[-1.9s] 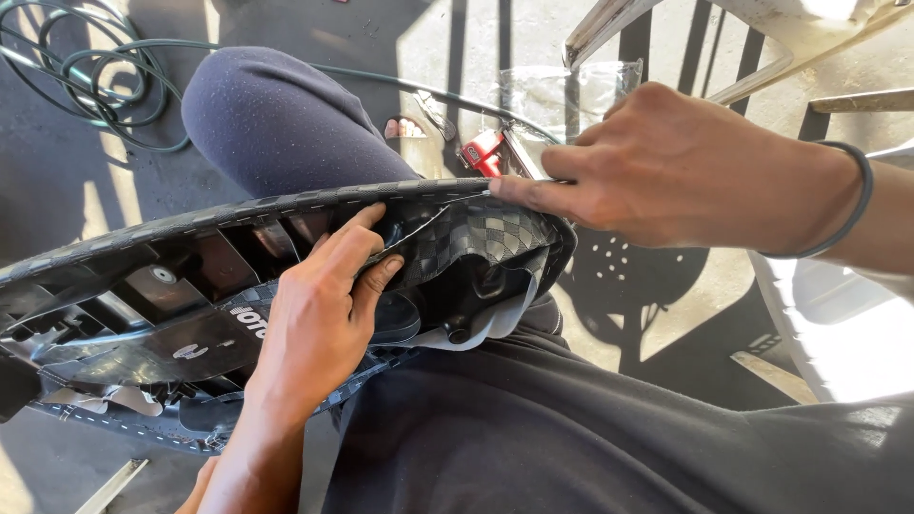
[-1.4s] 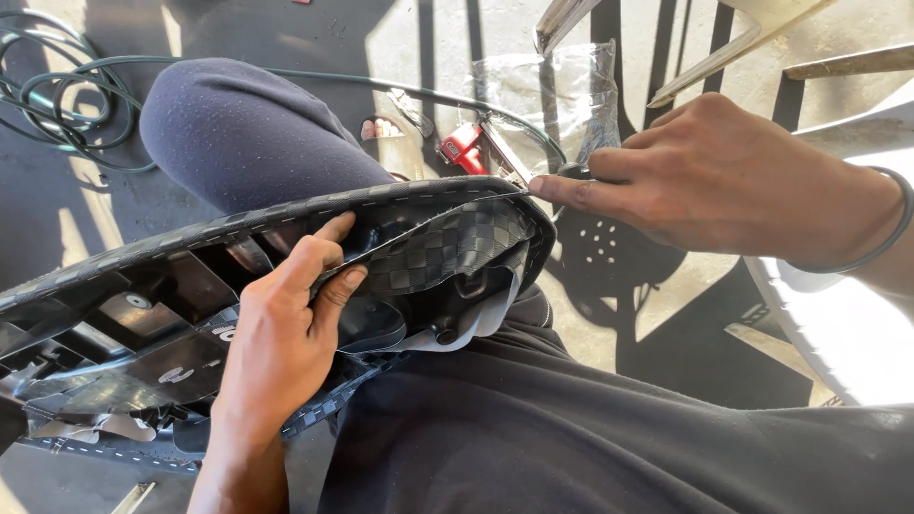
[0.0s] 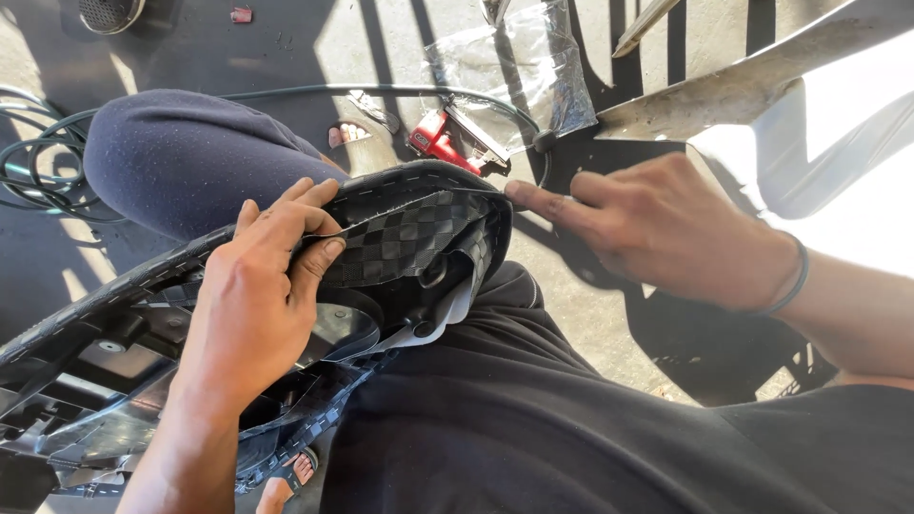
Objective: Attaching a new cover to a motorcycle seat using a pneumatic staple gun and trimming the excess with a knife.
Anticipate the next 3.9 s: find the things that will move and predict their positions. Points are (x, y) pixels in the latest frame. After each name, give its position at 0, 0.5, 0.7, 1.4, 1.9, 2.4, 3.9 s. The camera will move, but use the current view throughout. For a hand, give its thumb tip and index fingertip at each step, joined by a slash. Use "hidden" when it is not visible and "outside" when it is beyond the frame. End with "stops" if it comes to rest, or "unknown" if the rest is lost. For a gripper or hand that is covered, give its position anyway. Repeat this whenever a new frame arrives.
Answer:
folding utility knife: (531, 203) (539, 228) (541, 224) (531, 212) (530, 209) (525, 217) (513, 230)
left hand: (332, 245)/(330, 247) (335, 244)/(331, 251) (336, 233)/(335, 235) (474, 222)/(418, 223) (473, 210)/(447, 203) (463, 213)/(453, 215) (451, 212)/(432, 223)
right hand: (603, 203)/(512, 185) (622, 234)/(538, 210) (605, 236)/(538, 204) (562, 238)/(527, 190) (557, 230)/(524, 192) (579, 229)/(523, 202) (560, 268)/(527, 224)

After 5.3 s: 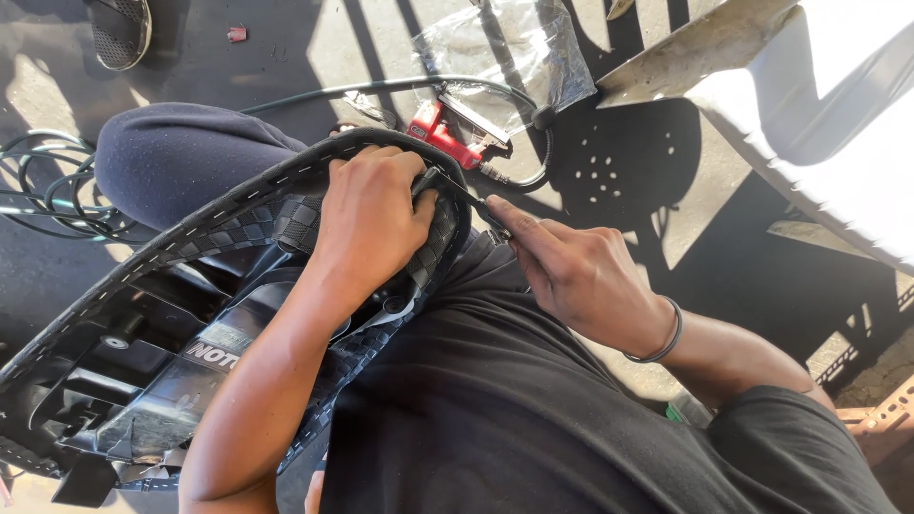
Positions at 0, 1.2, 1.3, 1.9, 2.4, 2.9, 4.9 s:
black motorcycle seat with checkered cover: (236, 321) (240, 314) (241, 312) (241, 310) (245, 305) (248, 305) (262, 313)
folding utility knife: (486, 214) (484, 234) (483, 236) (485, 243) (482, 248) (481, 263) hidden
left hand: (427, 193)/(409, 205) (419, 200)/(422, 209) (419, 198)/(421, 207) (437, 212)/(431, 196) (434, 206)/(431, 194) (436, 201)/(434, 186) (316, 401)/(363, 426)
right hand: (519, 241)/(492, 198) (513, 266)/(484, 227) (511, 271)/(485, 230) (510, 276)/(490, 231) (506, 280)/(484, 232) (504, 300)/(486, 252) outside

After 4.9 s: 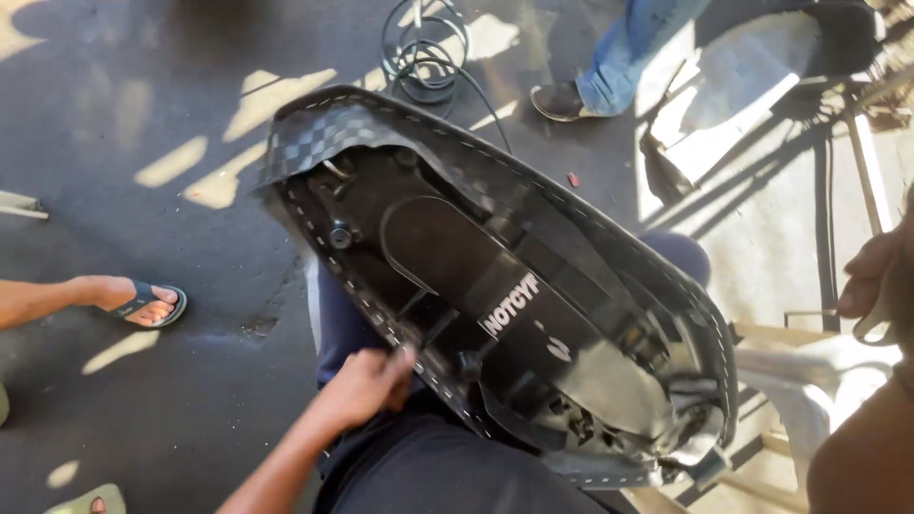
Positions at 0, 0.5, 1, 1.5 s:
black motorcycle seat with checkered cover: (500, 293) (488, 248) (448, 202) (442, 197)
folding utility knife: hidden (570, 43) (409, 71) (384, 52)
left hand: (414, 349)/(395, 401) (383, 100)/(347, 90) (355, 84)/(347, 90) (353, 83)/(347, 88)
right hand: outside/(855, 261) (576, 83)/(583, 11) (440, 88)/(402, 49) (422, 55)/(383, 41)

